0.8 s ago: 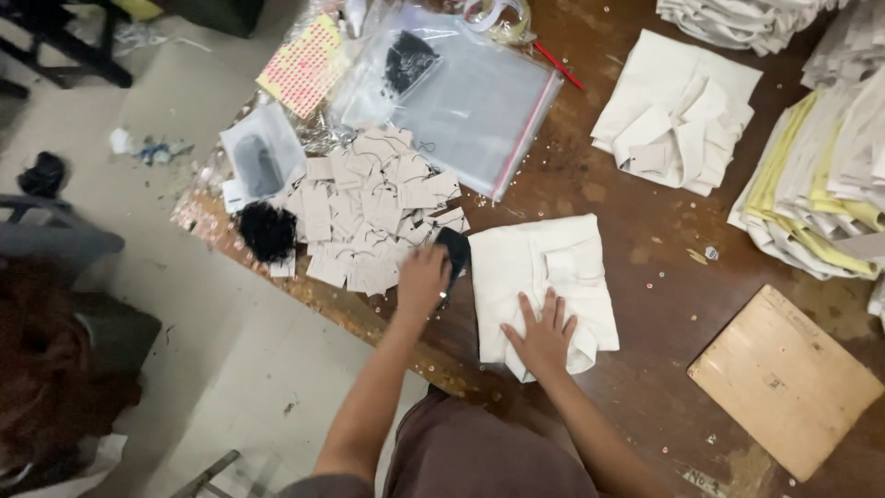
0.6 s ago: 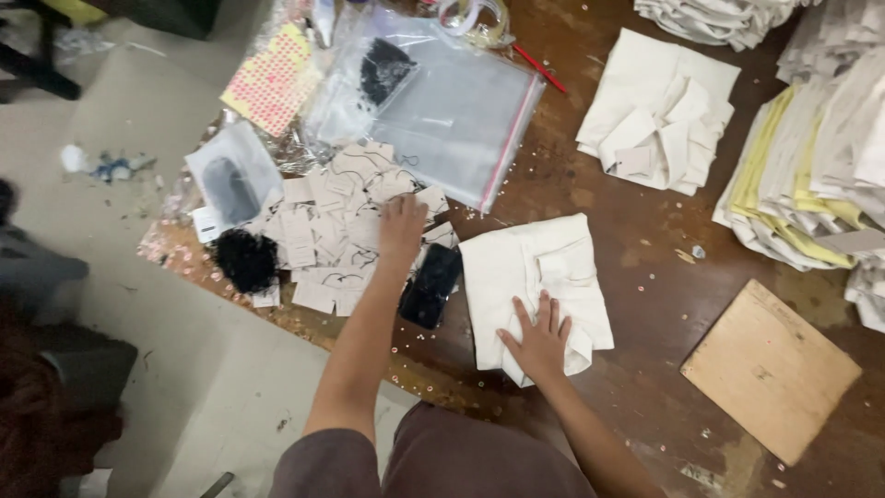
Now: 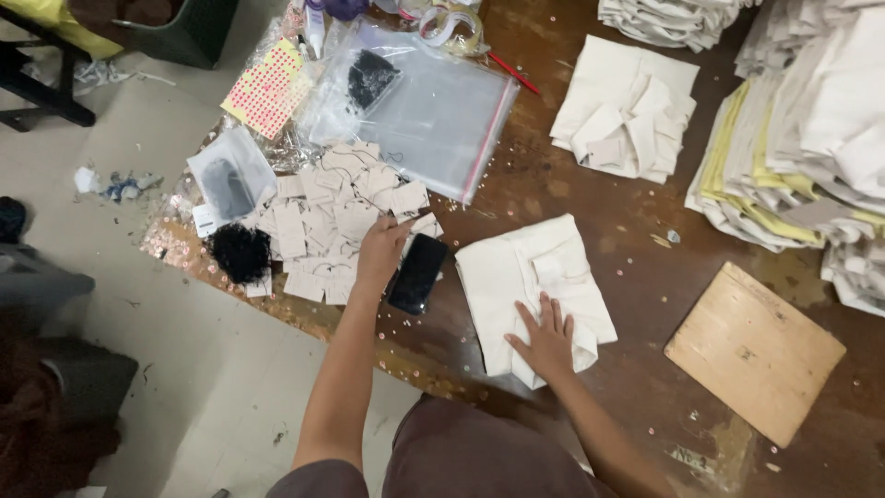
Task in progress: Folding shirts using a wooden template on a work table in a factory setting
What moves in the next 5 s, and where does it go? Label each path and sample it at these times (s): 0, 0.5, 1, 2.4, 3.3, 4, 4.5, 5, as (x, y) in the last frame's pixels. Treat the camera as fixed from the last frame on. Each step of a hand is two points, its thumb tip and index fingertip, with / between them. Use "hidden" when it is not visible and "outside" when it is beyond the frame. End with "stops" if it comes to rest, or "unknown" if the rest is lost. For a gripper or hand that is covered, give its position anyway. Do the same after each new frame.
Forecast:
beige paper hang tag: (400, 227) (591, 383) (724, 428) (634, 429) (634, 429) (634, 429) (634, 429) (613, 420)
left hand: (410, 236)/(413, 229) (563, 361)/(569, 353) (551, 357)/(561, 334) (549, 387)/(556, 377) (567, 396)/(582, 394) (555, 393)/(581, 386) (561, 375)/(568, 369) (548, 335)/(548, 340)
right hand: (507, 336)/(517, 304) (567, 374)/(560, 378) (644, 379)/(642, 380) (565, 394)/(557, 393) (564, 380)/(556, 381) (558, 377)/(556, 379) (560, 378)/(555, 374) (566, 403)/(559, 396)

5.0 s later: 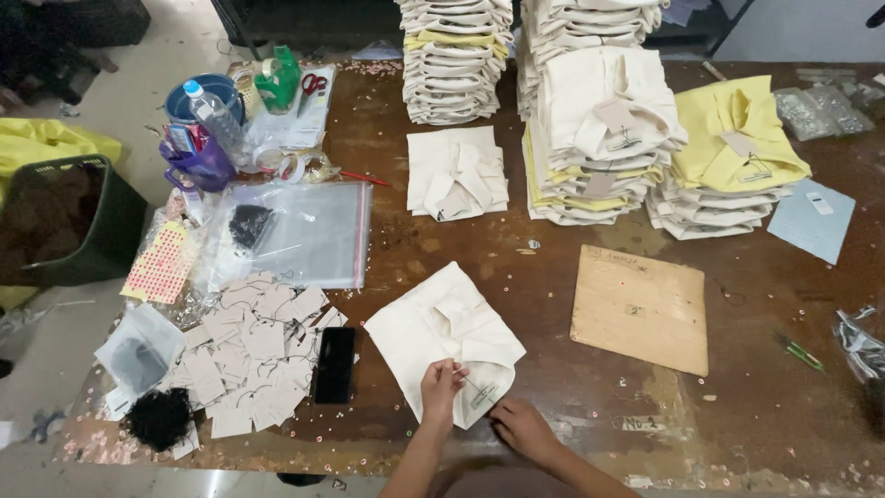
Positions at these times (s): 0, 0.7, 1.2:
beige paper hang tag: (518, 403) (493, 404) (491, 395)
left hand: (449, 359)/(454, 364) (482, 389)/(480, 365) (478, 387)/(480, 366)
right hand: (500, 417)/(490, 412) (496, 392)/(489, 389) (485, 390)/(484, 392)

